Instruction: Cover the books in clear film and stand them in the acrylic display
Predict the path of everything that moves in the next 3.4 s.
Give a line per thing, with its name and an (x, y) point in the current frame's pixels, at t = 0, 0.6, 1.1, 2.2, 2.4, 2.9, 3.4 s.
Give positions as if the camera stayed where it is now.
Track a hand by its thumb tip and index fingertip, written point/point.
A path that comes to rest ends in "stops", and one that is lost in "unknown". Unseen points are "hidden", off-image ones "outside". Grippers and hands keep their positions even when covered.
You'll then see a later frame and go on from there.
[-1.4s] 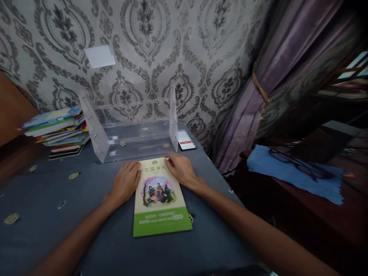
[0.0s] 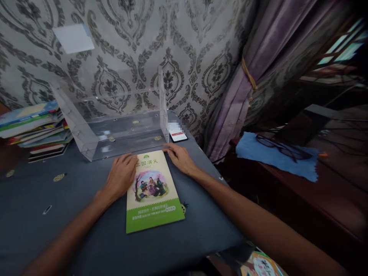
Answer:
left hand: (135, 164)/(140, 161) (155, 157)/(161, 159) (157, 167)/(165, 168) (168, 230)/(177, 241) (170, 230)/(175, 240) (158, 213)/(171, 211) (135, 180)/(134, 169)
right hand: (168, 150)/(161, 146) (168, 152)/(162, 144) (167, 152)/(161, 147) (194, 225)/(177, 214) (191, 223)/(177, 214) (186, 221)/(174, 215) (164, 180)/(158, 175)

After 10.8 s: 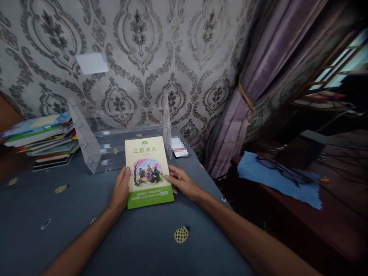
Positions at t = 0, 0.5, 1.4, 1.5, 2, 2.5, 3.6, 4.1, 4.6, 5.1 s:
cream and green illustrated book: (148, 172) (149, 169) (150, 167) (150, 166) (148, 156) (147, 145) (144, 113) (145, 99) (148, 69) (156, 73)
right hand: (163, 176)/(158, 171) (163, 174)/(158, 169) (164, 167)/(160, 168) (164, 167)/(160, 167) (162, 159)/(159, 156) (162, 147)/(163, 149) (166, 123)/(166, 125) (169, 110)/(164, 108) (172, 92)/(165, 89) (172, 81)/(166, 73)

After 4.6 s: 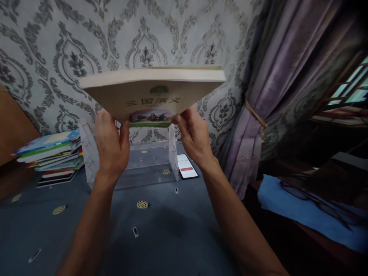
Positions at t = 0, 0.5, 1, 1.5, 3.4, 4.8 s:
cream and green illustrated book: (152, 96) (160, 98) (162, 96) (158, 100) (148, 89) (150, 96)
left hand: (128, 119)/(124, 116) (127, 110)/(129, 106) (134, 113)/(136, 110) (132, 113)/(133, 108) (129, 96)/(129, 100) (131, 98)/(133, 105)
right hand: (176, 116)/(169, 113) (176, 105)/(170, 98) (177, 107)/(173, 101) (176, 107)/(171, 102) (169, 93)/(168, 99) (170, 99)/(169, 105)

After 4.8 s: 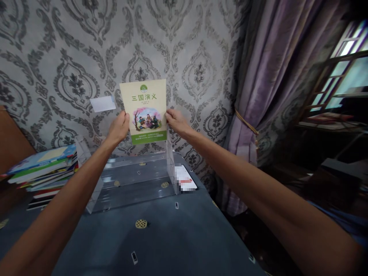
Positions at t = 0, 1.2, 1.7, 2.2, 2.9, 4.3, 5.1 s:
blue book with pale yellow panel: (46, 156) (46, 156) (46, 156) (46, 156) (46, 156) (45, 157) (38, 162)
left hand: (128, 114)/(129, 120) (128, 115)/(131, 123) (128, 115)/(130, 123) (128, 115)/(130, 123) (128, 117)/(130, 124) (76, 157)/(69, 154) (54, 167)/(55, 165)

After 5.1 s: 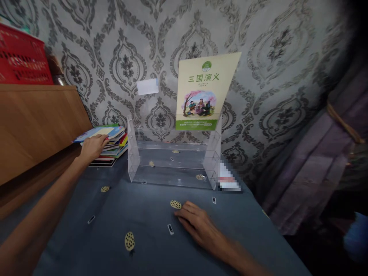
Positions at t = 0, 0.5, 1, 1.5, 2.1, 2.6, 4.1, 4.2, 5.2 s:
blue book with pale yellow panel: (98, 133) (96, 137) (91, 146) (83, 178) (87, 198) (88, 207) (151, 265) (159, 269) (203, 253)
left hand: (108, 139)/(108, 137) (97, 146)/(103, 138) (89, 161)/(96, 147) (66, 205)/(85, 183) (79, 179)/(75, 177) (85, 186)/(84, 181) (149, 215)/(152, 200) (156, 214)/(158, 199) (188, 204)/(192, 200)
right hand: (180, 217)/(173, 217) (179, 217)/(173, 216) (179, 217)/(173, 217) (178, 217)/(173, 217) (178, 217)/(172, 217) (177, 218)/(172, 218) (191, 219)/(184, 213) (195, 219)/(187, 213) (201, 217)/(194, 203)

